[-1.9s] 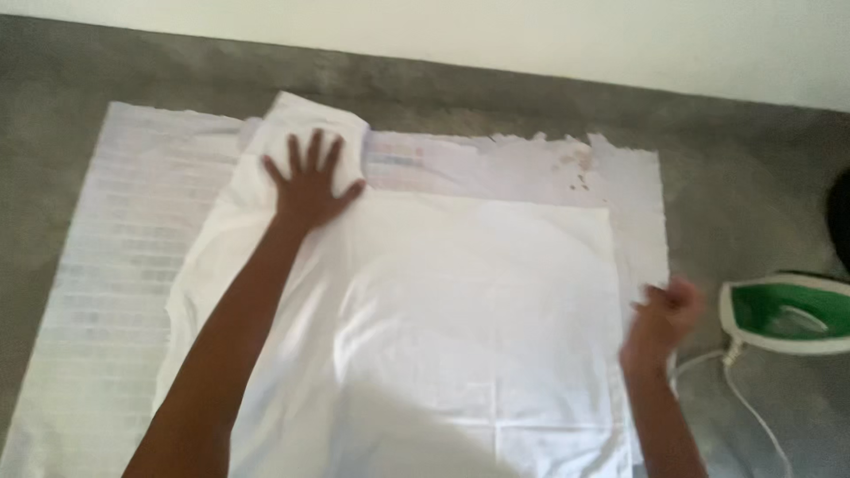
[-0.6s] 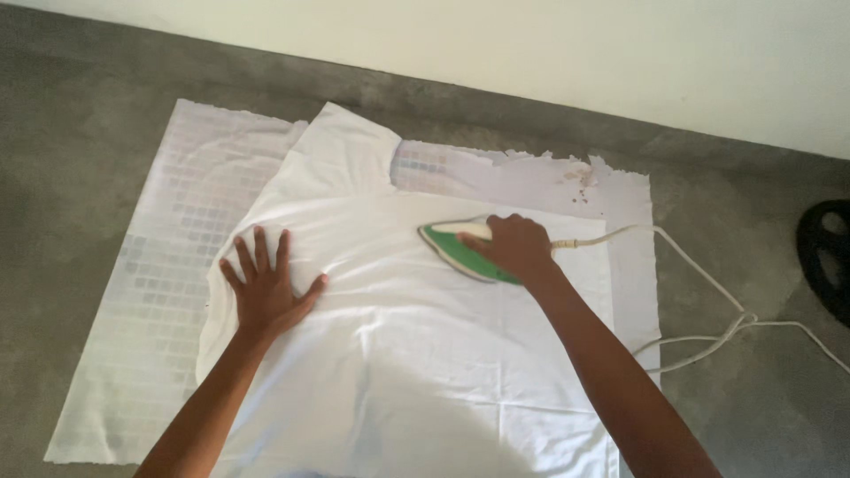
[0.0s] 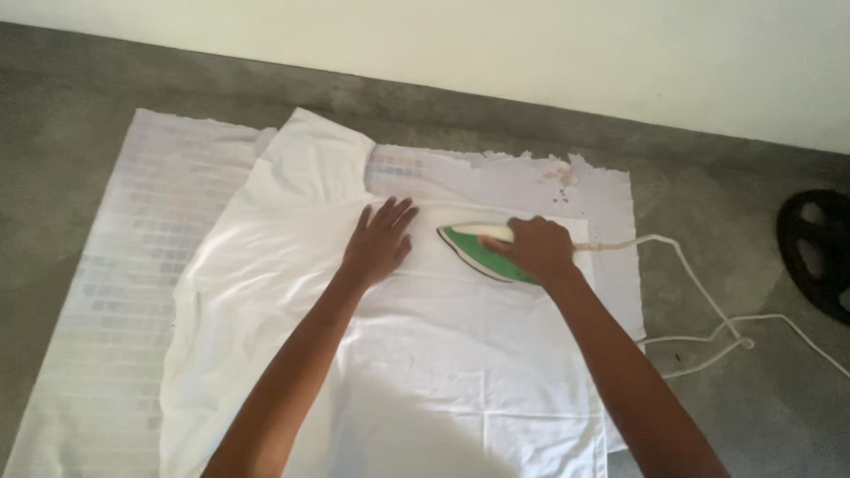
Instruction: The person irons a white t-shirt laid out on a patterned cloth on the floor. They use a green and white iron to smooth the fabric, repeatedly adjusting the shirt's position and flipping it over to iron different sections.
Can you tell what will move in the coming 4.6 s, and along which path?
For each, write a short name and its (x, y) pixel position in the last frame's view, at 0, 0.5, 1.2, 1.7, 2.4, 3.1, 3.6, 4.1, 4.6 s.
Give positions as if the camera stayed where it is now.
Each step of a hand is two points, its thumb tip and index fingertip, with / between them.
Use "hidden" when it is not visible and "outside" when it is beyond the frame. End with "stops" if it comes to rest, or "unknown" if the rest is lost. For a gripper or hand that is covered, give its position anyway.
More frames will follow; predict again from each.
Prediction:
green and white iron: (498, 251) (573, 244) (562, 271) (521, 293) (444, 285) (264, 255) (257, 272) (236, 288) (287, 254)
left hand: (407, 240)/(417, 212) (418, 244)/(413, 204) (418, 244)/(422, 207) (415, 245)/(421, 211) (231, 315)/(215, 273) (200, 311)/(182, 273) (204, 292)/(185, 247) (212, 338)/(161, 250) (212, 340)/(184, 262)
right hand: (480, 242)/(514, 234) (556, 229)/(588, 234) (545, 274)/(568, 258) (502, 300)/(524, 283) (420, 286)/(455, 268) (224, 247)/(288, 236) (215, 272)/(280, 247) (201, 299)/(264, 264) (251, 234)/(312, 226)

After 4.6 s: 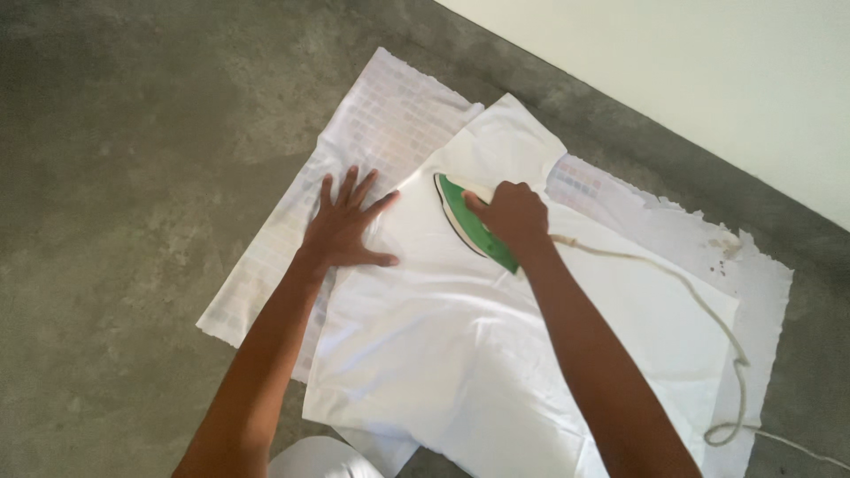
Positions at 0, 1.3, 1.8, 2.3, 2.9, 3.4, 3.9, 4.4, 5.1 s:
green and white iron: (483, 222) (519, 179) (544, 148) (601, 178) (506, 170) (502, 155) (494, 155) (529, 138) (541, 145)
left hand: (397, 270)/(395, 195) (449, 271)/(460, 228) (453, 264)/(441, 221) (505, 201)/(510, 136) (442, 223)/(436, 180) (440, 226)/(430, 189) (437, 226)/(427, 198) stops
right hand: (462, 193)/(503, 205) (496, 160)/(529, 166) (520, 130)/(562, 148) (580, 153)/(620, 171) (485, 157)/(515, 153) (486, 152)/(513, 144) (478, 159)/(505, 142) (512, 118)/(553, 135) (524, 145)/(561, 138)

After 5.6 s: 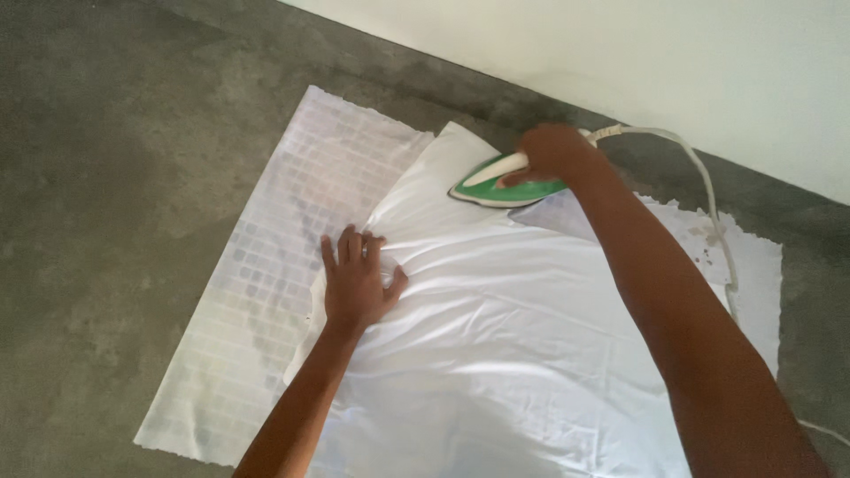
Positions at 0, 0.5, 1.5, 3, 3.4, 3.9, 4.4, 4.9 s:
green and white iron: (511, 181) (595, 172) (501, 184) (489, 184) (560, 176) (509, 201) (437, 187) (447, 185)
left hand: (396, 274)/(381, 244) (409, 270)/(386, 231) (456, 234)/(445, 198) (459, 248)/(425, 196) (436, 179)/(445, 155) (421, 142)/(438, 116) (389, 259)/(395, 224) (387, 260)/(381, 225)
right hand: (500, 188)/(526, 163) (573, 175)/(610, 159) (476, 169)/(521, 167) (462, 191)/(489, 166) (534, 186)/(575, 177) (493, 201)/(518, 183) (407, 178)/(444, 160) (423, 184)/(456, 163)

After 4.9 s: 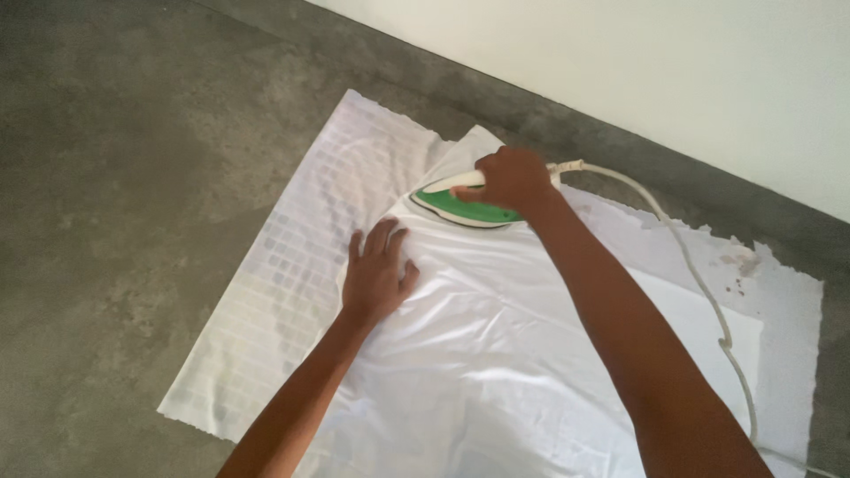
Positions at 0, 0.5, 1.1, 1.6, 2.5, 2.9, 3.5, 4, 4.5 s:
green and white iron: (473, 198) (494, 200) (510, 310) (415, 325) (636, 418) (633, 432) outside outside outside
left hand: (408, 267)/(405, 232) (409, 265)/(408, 231) (406, 241)/(422, 213) (348, 271)/(370, 251) (363, 273)/(376, 246) (472, 298)/(488, 271) (563, 354)/(574, 320) (556, 349)/(566, 314) (645, 314)/(660, 294)
right hand: (449, 195)/(483, 177) (472, 198)/(499, 180) (480, 299)/(519, 287) (376, 327)/(426, 306) (618, 419)/(647, 402) (615, 448)/(640, 424) outside outside outside

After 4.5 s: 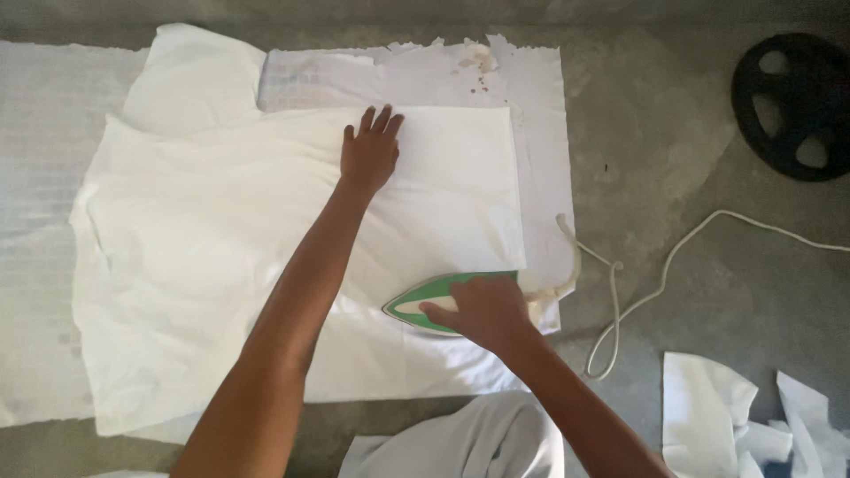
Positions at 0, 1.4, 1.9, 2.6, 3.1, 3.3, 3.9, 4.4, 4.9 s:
green and white iron: (454, 304) (452, 255) (454, 258) (461, 262) (449, 256) (424, 247) (433, 269) (424, 316) (393, 337)
left hand: (395, 144)/(401, 119) (147, 108)/(128, 86) (95, 25)/(73, 17) (104, 37)/(120, 29) unknown
right hand: (419, 317)/(464, 307) (434, 259)/(475, 265) (439, 269)/(475, 271) (449, 271)/(484, 272) (434, 264)/(470, 268) (400, 257)/(439, 250) (419, 276)/(456, 268) (397, 332)/(438, 315) (363, 335)/(413, 321)

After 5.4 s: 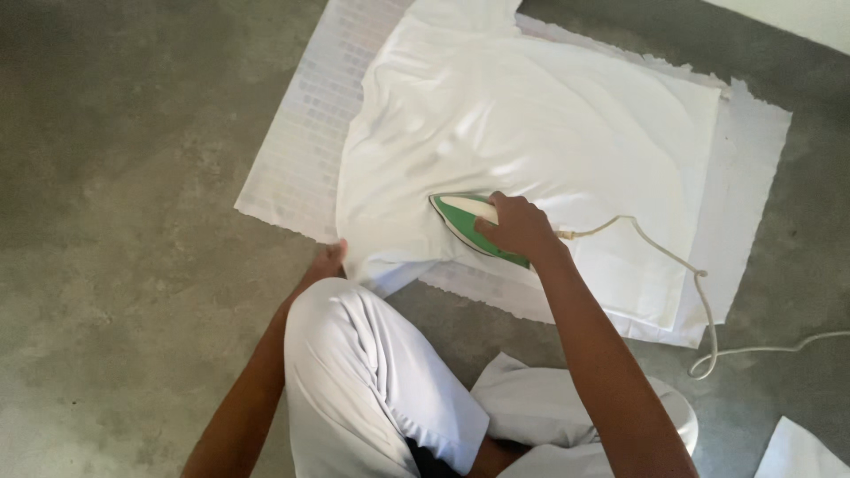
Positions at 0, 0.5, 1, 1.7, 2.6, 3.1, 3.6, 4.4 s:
green and white iron: (483, 227) (457, 210) (440, 219) (387, 200) (391, 195) (420, 196) (385, 172) (473, 136)
left hand: (352, 242)/(345, 248) (333, 259)/(338, 263) (333, 298)/(337, 298) (334, 259)/(347, 235) (343, 212)/(342, 128) (341, 215)/(339, 126) (340, 215)/(338, 124) (381, 118)/(390, 94)
right hand: (472, 221)/(490, 209) (448, 202)/(463, 189) (420, 207)/(442, 199) (364, 193)/(402, 188) (370, 175)/(409, 185) (400, 186)/(432, 183) (360, 165)/(396, 158) (455, 121)/(485, 122)

